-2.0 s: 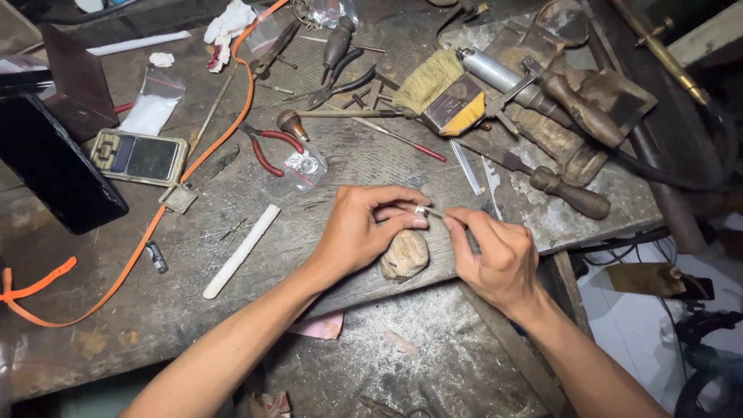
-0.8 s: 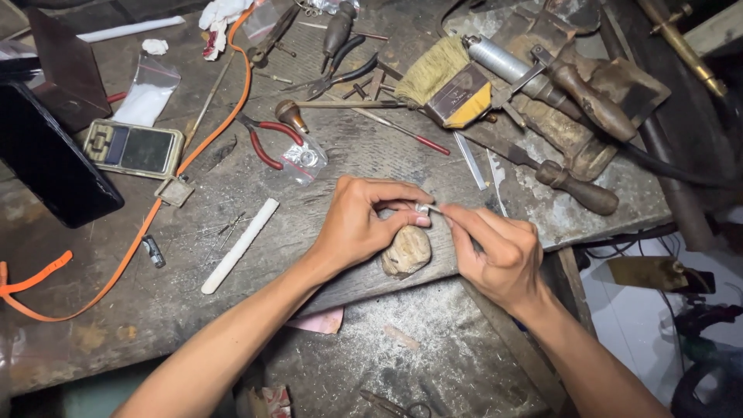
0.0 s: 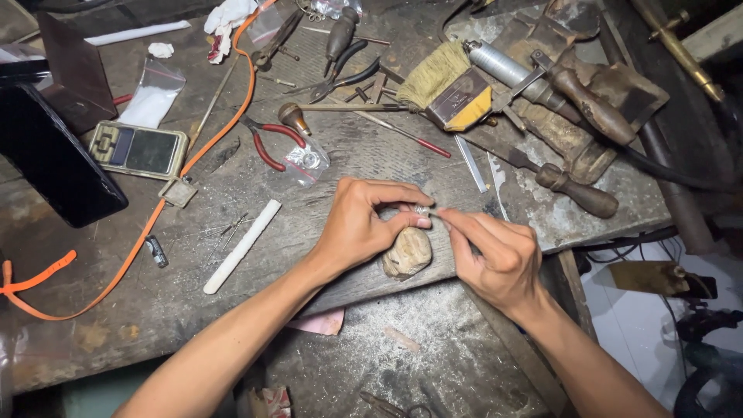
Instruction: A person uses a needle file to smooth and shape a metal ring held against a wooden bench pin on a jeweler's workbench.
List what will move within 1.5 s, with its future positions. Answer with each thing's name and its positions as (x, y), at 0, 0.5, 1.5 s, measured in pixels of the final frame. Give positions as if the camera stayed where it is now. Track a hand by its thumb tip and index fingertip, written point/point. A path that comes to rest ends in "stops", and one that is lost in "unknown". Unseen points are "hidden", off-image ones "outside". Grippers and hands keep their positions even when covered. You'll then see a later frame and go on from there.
thin metal needle file: (435, 214) (439, 213) (461, 206)
right hand: (454, 220)/(439, 222) (453, 218)/(441, 221) (464, 211)/(466, 194)

